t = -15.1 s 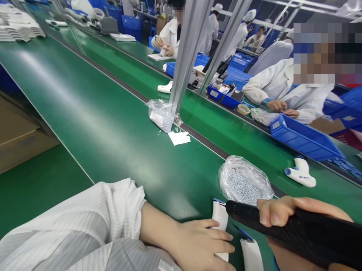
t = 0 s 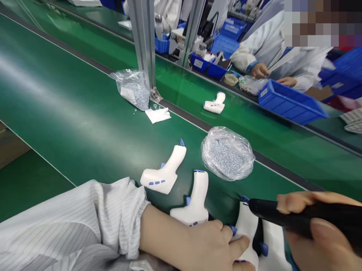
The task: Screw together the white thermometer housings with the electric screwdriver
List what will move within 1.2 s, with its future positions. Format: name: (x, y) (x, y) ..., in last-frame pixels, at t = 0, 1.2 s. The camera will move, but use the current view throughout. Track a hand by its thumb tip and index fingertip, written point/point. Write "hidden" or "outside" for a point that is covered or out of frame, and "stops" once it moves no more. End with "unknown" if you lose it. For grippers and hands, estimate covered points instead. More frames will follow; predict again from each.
black electric screwdriver: (311, 218) (325, 217)
left hand: outside/(249, 262) (233, 269)/(250, 260)
right hand: (313, 219)/(323, 201) outside/(334, 196)

